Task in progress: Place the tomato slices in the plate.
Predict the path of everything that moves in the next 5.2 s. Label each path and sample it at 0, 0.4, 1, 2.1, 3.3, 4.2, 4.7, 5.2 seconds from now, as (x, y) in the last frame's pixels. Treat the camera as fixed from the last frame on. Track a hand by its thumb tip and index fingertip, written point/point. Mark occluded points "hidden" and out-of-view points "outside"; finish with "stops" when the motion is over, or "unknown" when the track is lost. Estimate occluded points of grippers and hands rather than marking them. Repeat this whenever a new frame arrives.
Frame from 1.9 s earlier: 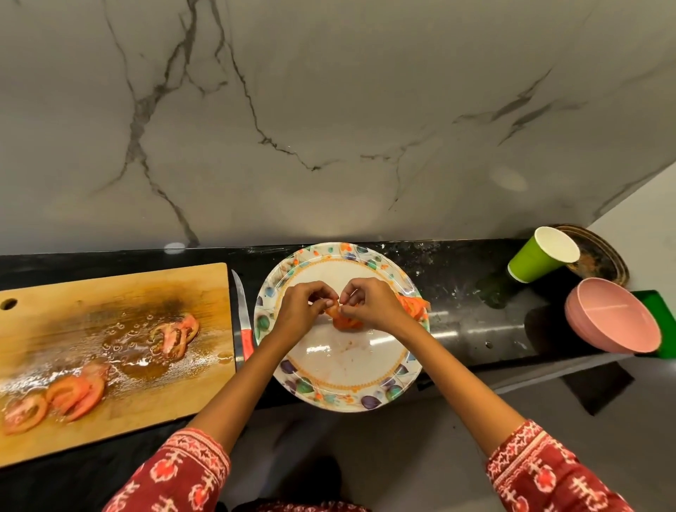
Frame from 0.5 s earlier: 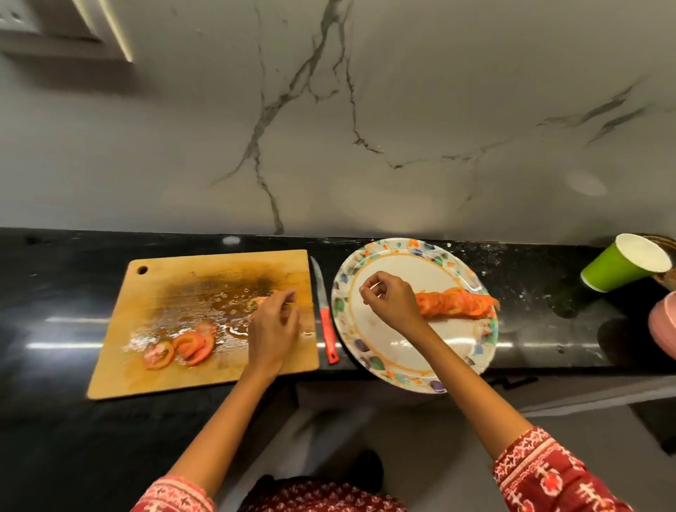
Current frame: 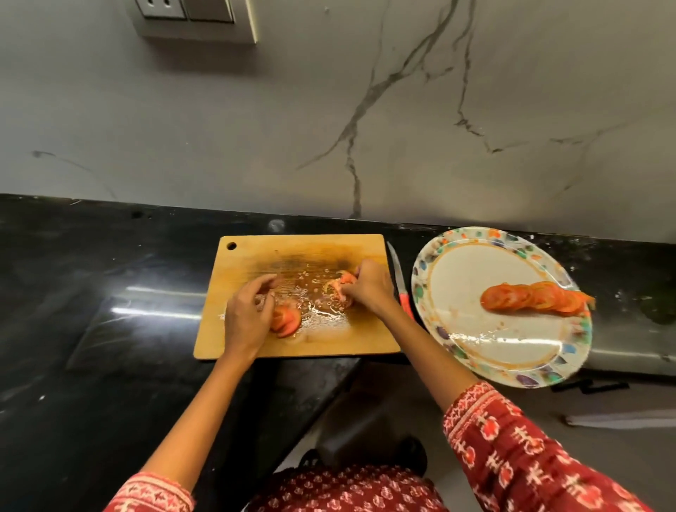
ragged tomato slice: (341, 287) (343, 285) (341, 293) (449, 285) (487, 299) stops
red tomato slice: (289, 322) (289, 322) (289, 322) (289, 322) (289, 322) (289, 321) (296, 315) (257, 294)
left hand: (271, 294)/(274, 274) (278, 283)/(282, 265) (275, 284)/(280, 267) (396, 289)/(404, 272) (473, 306)/(471, 287) (252, 330)/(257, 305) (255, 314)/(260, 304) (249, 305)/(245, 297)
right hand: (341, 283)/(351, 282) (347, 274)/(348, 270) (335, 284)/(329, 273) (454, 286)/(462, 274) (502, 279)/(501, 280) (285, 324)/(299, 311) (308, 311)/(307, 304) (258, 309)/(260, 299)

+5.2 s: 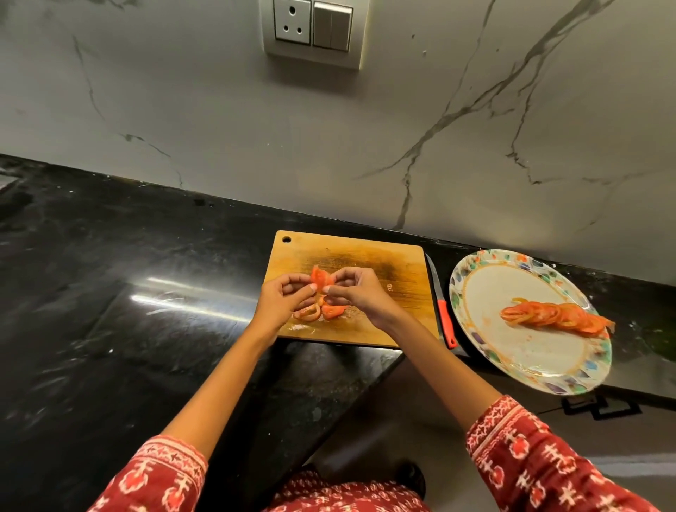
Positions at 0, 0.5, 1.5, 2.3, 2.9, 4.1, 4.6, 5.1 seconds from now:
red tomato slice: (321, 279) (291, 285) (346, 285) (466, 294) (502, 301) (513, 310) stops
orange-red tomato slice: (333, 309) (329, 308) (399, 297) (514, 312) (529, 311) hidden hidden hidden
left hand: (314, 288)/(311, 280) (286, 286)/(284, 278) (340, 288)/(344, 279) (462, 293)/(460, 287) (497, 297)/(495, 280) (476, 301)/(483, 294) (339, 295)/(342, 282) (310, 316)/(302, 294)
right hand: (323, 291)/(324, 283) (327, 312)/(334, 300) (405, 298)/(404, 292) (517, 301)/(515, 300) (511, 292)/(509, 286) (512, 293)/(509, 288) (408, 293)/(407, 289) (326, 299)/(324, 284)

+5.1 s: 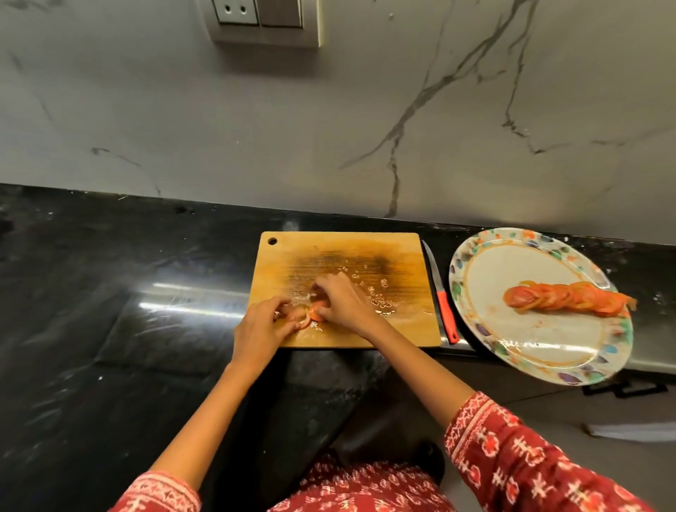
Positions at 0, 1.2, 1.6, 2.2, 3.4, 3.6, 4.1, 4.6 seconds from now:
thin round tomato slice: (318, 309) (338, 307) (326, 303) (316, 300) (297, 299) (314, 288) (446, 297) (519, 297)
small thin tomato slice: hidden (335, 313) (323, 313) (312, 308) (279, 304) (278, 306) (375, 299) (470, 302)
left hand: (300, 323)/(291, 300) (333, 310)/(335, 301) (313, 318)/(319, 306) (310, 304)/(310, 293) (274, 309)/(274, 305) (273, 311)/(271, 307) (367, 301)/(372, 295) (464, 301)/(466, 294)
right hand: (315, 303)/(313, 287) (342, 306)/(340, 304) (332, 303)/(331, 298) (319, 302)/(316, 295) (300, 296)/(300, 293) (323, 286)/(320, 283) (457, 297)/(458, 294) (532, 294)/(532, 290)

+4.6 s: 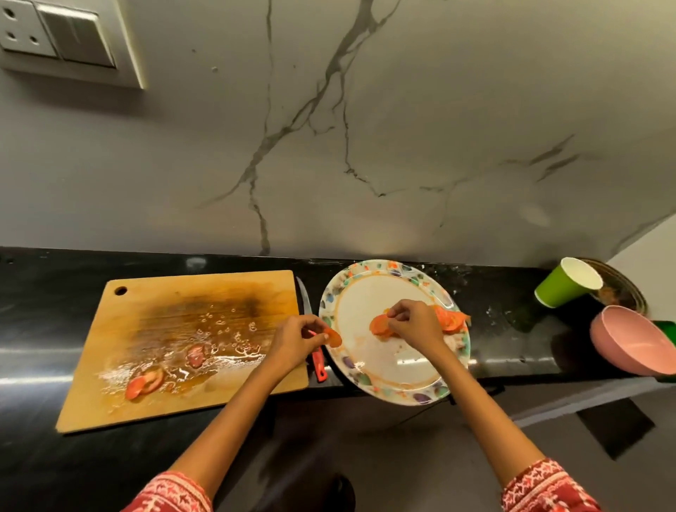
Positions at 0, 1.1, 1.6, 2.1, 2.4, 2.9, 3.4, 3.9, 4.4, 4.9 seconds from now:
small thin tomato slice: (333, 338) (287, 343) (97, 374) (79, 385) (90, 377) (83, 379) (134, 366) (273, 337) (355, 328) (371, 326)
small red tomato end slice: (135, 387) (135, 387) (135, 387) (135, 387) (135, 387) (142, 365) (190, 348) (356, 332) (375, 328) (379, 324)
left hand: (327, 337)/(329, 330) (257, 349)/(259, 339) (97, 383)/(94, 379) (81, 393)/(75, 388) (92, 383)/(85, 380) (88, 383)/(80, 382) (131, 372)/(129, 367) (264, 337)/(269, 331) (345, 323)/(350, 321) (364, 321)/(366, 318)
right hand: (388, 322)/(389, 318) (293, 342)/(293, 342) (155, 359)/(160, 356) (171, 383)/(160, 369) (155, 378)/(151, 364) (139, 369)/(136, 363) (193, 345)/(194, 343) (357, 332)/(357, 327) (379, 321)/(381, 318) (396, 308)/(399, 309)

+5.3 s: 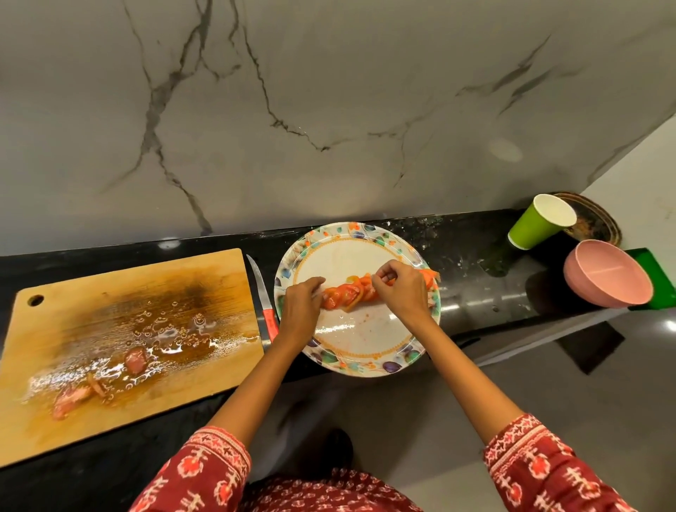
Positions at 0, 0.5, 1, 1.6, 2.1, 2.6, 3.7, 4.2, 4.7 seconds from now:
pale torn tomato slice: (73, 399) (73, 399) (73, 399) (72, 398) (52, 412) (42, 418) (15, 421) (239, 322) (318, 303)
left hand: (323, 292)/(320, 277) (264, 307)/(262, 289) (34, 410)/(45, 382) (76, 404)/(68, 396) (63, 414)/(50, 400) (64, 411)/(57, 394) (48, 403)/(52, 390) (210, 336)/(215, 327) (305, 310)/(305, 295)
right hand: (374, 275)/(377, 278) (321, 291)/(325, 294) (147, 354)/(154, 339) (108, 368)/(109, 363) (96, 393)/(94, 381) (98, 399)/(91, 389) (68, 400)/(71, 382) (258, 316)/(267, 303) (327, 293)/(331, 286)

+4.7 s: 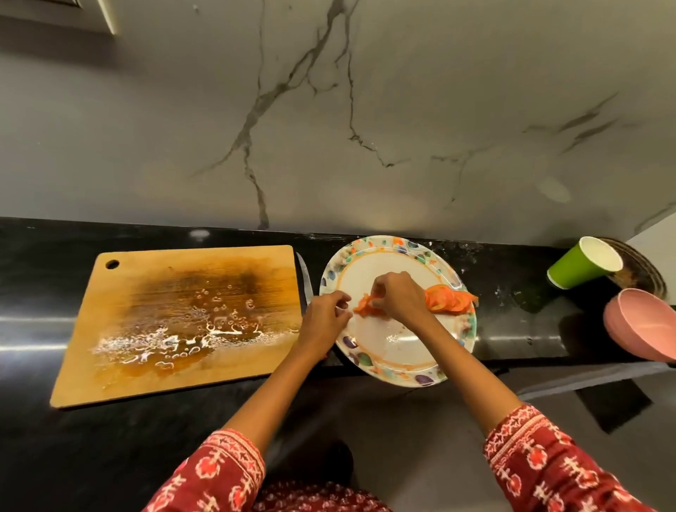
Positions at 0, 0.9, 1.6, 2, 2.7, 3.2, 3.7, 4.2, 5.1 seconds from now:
pale torn tomato slice: (367, 306) (384, 301) (437, 302) stops
left hand: (347, 312)/(348, 298) (363, 313)/(361, 296) (369, 311)/(366, 295) (376, 313)/(371, 297) (389, 317)/(375, 291) (397, 315)/(391, 286) (373, 308)/(369, 280) (361, 314)/(353, 298) (372, 314)/(366, 295)
right hand: (368, 299)/(373, 294) (433, 274)/(431, 275) (469, 296)/(458, 294) (467, 290)/(456, 290) (411, 307)/(408, 287) (401, 310)/(396, 282) (393, 307)/(390, 274) (383, 309)/(378, 279) (386, 316)/(385, 273)

